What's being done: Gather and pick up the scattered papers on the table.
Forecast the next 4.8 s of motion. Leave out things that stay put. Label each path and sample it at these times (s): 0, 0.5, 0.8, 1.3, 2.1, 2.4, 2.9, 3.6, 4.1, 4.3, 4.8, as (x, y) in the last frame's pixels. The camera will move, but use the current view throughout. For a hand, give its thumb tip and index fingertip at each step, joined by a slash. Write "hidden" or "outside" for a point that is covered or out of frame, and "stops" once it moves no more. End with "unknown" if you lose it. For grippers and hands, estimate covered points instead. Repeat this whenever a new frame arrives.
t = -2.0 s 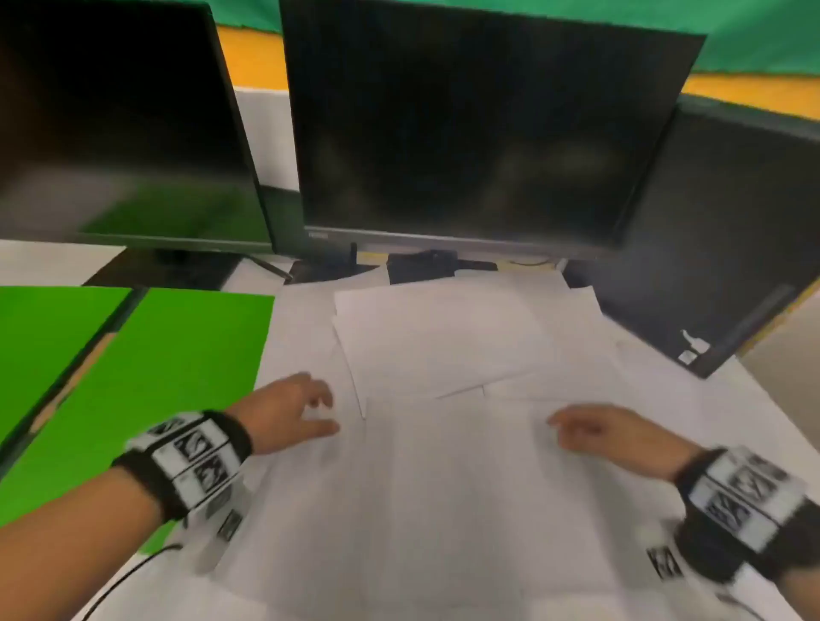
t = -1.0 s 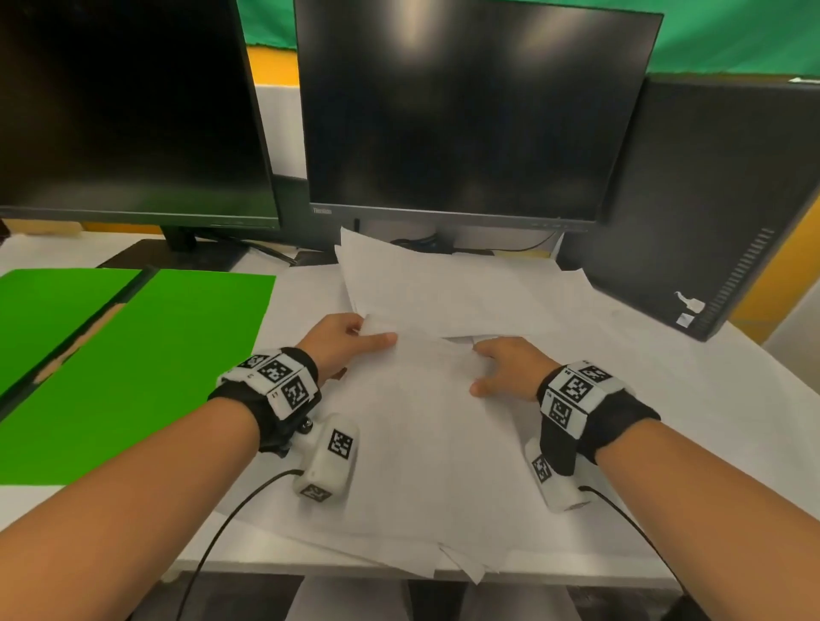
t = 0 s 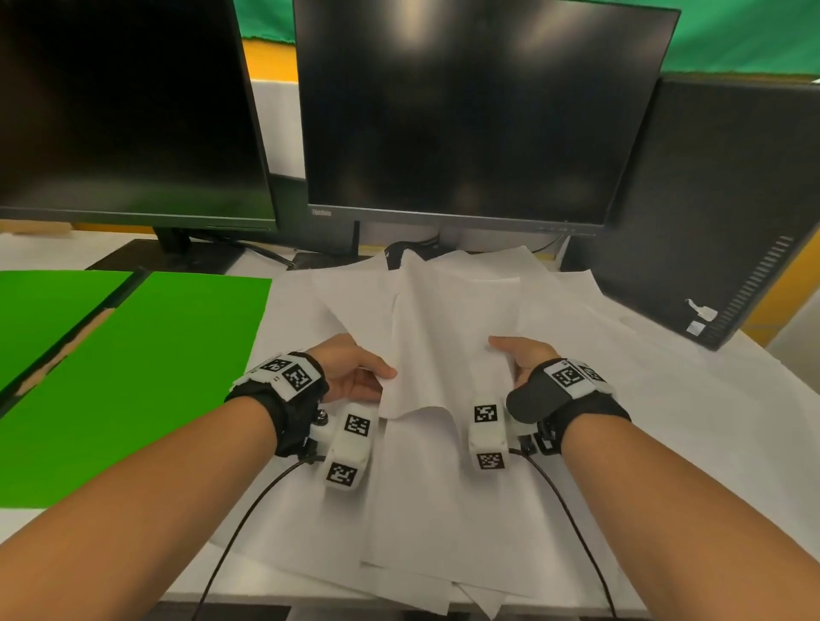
white paper sheets: (442, 371) (451, 368) (476, 403) (451, 402) (449, 386) (455, 384) (453, 382) (456, 375) (490, 373) (468, 362) (488, 348)
left hand: (389, 381)/(401, 362) (386, 338)/(393, 346) (344, 308)/(367, 343) (368, 367)/(358, 348) (370, 350)/(346, 348) (378, 373)/(362, 340) (398, 363)/(362, 347) (408, 347)/(398, 330) (338, 332)/(352, 304) (358, 326)/(359, 308) (351, 291)/(340, 311)
right hand: (483, 344)/(488, 353) (506, 337)/(517, 344) (557, 379)/(585, 358) (549, 388)/(563, 360) (549, 406)/(535, 391) (569, 333)/(582, 338) (592, 360)/(620, 341) (508, 384)/(516, 370) (567, 365)/(573, 362) (539, 361)/(543, 357) (548, 363)/(561, 351)

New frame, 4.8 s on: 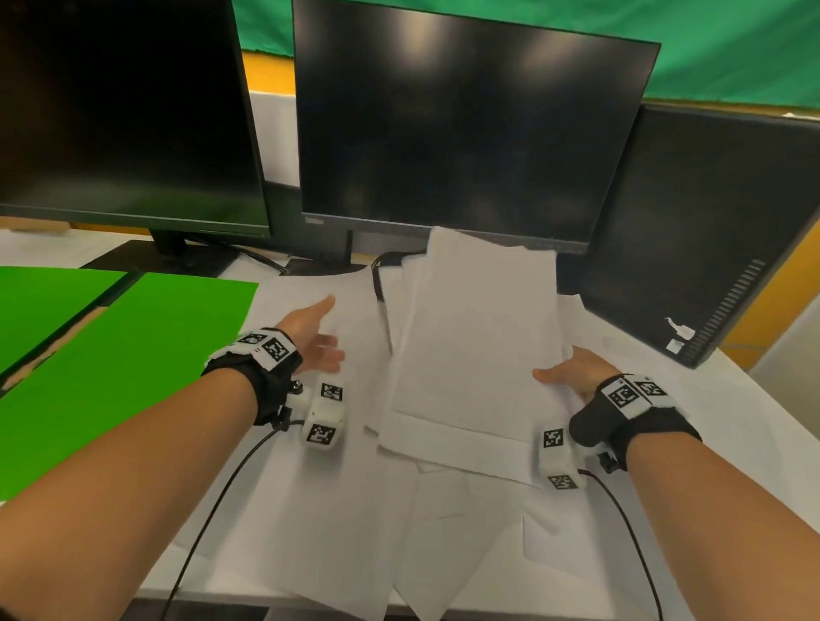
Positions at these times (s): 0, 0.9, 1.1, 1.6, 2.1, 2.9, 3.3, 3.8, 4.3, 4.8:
white paper sheets: (471, 359) (467, 361) (459, 366) (420, 399) (413, 389) (409, 385) (407, 409) (423, 409) (438, 436) (460, 433)
left hand: (339, 298)/(327, 318) (340, 377)/(294, 347) (333, 388)/(282, 355) (335, 368)/(313, 344) (330, 334)/(318, 334) (358, 355)/(350, 328) (340, 371)/(324, 348) (336, 379)/(320, 355) (352, 389)/(333, 365) (351, 394)/(330, 372)
right hand: (528, 376)/(542, 364) (559, 362)/(567, 361) (555, 375)/(565, 368) (487, 385)/(505, 377) (472, 388)/(480, 373) (464, 345)/(471, 333) (527, 403)/(538, 392) (599, 412)/(633, 397) (653, 518)/(648, 447) (667, 500)/(680, 437)

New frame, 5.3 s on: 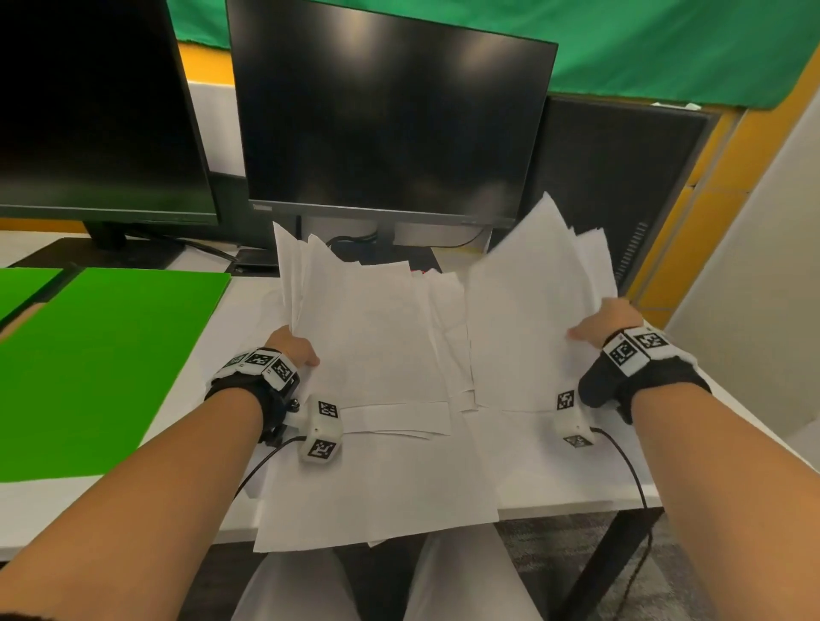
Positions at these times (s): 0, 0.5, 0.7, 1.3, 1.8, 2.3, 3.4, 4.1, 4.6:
white paper sheets: (410, 384) (407, 347) (428, 304) (405, 367) (406, 371) (413, 378) (405, 395) (370, 386) (391, 199)
left hand: (315, 364)/(293, 346) (314, 365)/(294, 348) (311, 358)/(293, 346) (315, 370)/(308, 351) (315, 376)/(313, 351) (326, 365)/(314, 346) (311, 363)/(301, 361) (326, 362)/(306, 346) (310, 217)/(307, 188)
right hand: (570, 332)/(596, 320) (611, 114)/(642, 83) (546, 202)/(561, 181) (512, 320)/(525, 318) (546, 295)/(607, 266) (512, 358)/(526, 335) (497, 361)/(503, 359) (419, 367)/(423, 340) (469, 208)/(482, 186)

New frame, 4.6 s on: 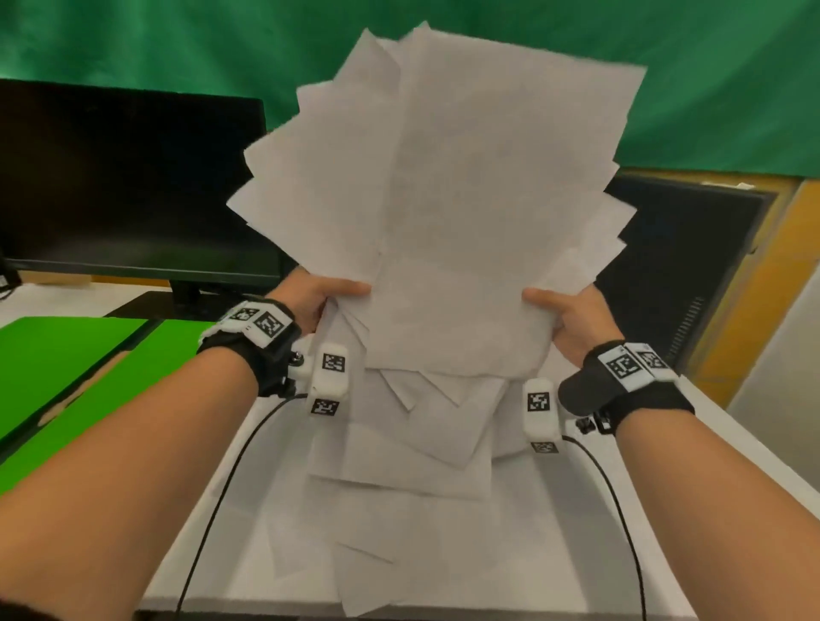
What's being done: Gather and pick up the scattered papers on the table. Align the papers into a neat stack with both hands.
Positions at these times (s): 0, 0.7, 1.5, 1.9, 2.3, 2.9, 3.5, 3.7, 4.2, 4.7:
white paper sheets: (442, 275) (432, 234) (436, 211) (413, 213) (397, 220) (397, 247) (410, 262) (403, 271) (424, 288) (424, 292)
left hand: (368, 290)/(366, 263) (377, 240)/(371, 210) (389, 238)/(368, 230) (372, 280)/(355, 265) (359, 285)/(352, 268) (368, 294)/(361, 281) (385, 304)/(378, 281) (385, 303)/(372, 281) (382, 316)/(380, 300) (385, 315)/(385, 298)
right hand: (518, 287)/(529, 263) (505, 246)/(525, 217) (514, 277)/(526, 261) (560, 220)/(584, 191) (509, 278)/(505, 288) (517, 161)/(539, 134) (427, 127)/(445, 68) (427, 116)/(429, 84) (431, 114)/(434, 85) (459, 96)/(459, 86)

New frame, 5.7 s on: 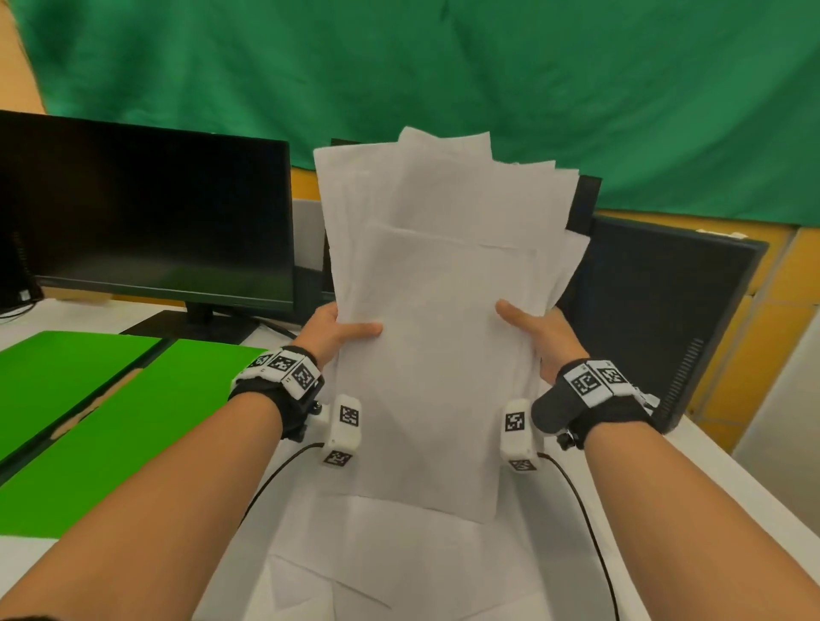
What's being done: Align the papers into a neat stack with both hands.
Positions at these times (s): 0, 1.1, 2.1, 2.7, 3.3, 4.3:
white paper sheets: (436, 327) (431, 319) (361, 484) (393, 491) (409, 505) (428, 511)
left hand: (384, 326)/(378, 307) (397, 304)/(365, 277) (285, 430)/(262, 431) (337, 443)/(309, 436) (355, 446)/(326, 414) (376, 467)/(367, 438)
right hand: (492, 301)/(502, 292) (474, 306)/(498, 287) (481, 453)/(491, 449) (484, 433)/(509, 432) (517, 438)/(534, 453) (464, 478)/(480, 466)

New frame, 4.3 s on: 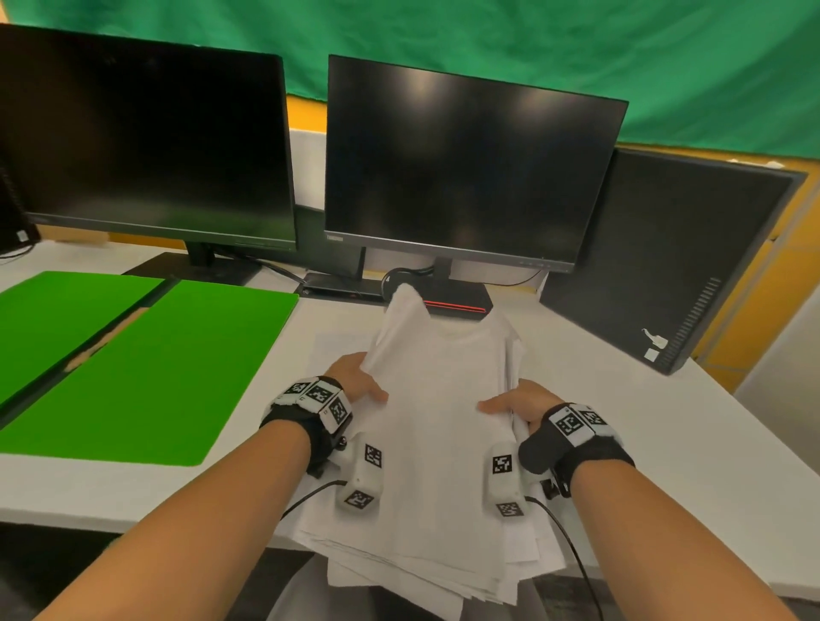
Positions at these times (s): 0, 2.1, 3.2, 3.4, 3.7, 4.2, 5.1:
white paper sheets: (433, 442) (440, 287) (434, 264) (434, 217) (430, 255) (420, 262) (408, 272)
left hand: (382, 401)/(373, 374) (404, 270)/(386, 264) (377, 218)/(366, 195) (376, 192)/(361, 168) (386, 231)/(363, 200) (379, 226)/(361, 201) (370, 221)/(353, 201)
right hand: (469, 411)/(484, 402) (488, 270)/(495, 274) (503, 246)/(514, 233) (510, 221)/(524, 206) (466, 280)/(487, 262) (473, 246)/(500, 222) (489, 213)/(541, 195)

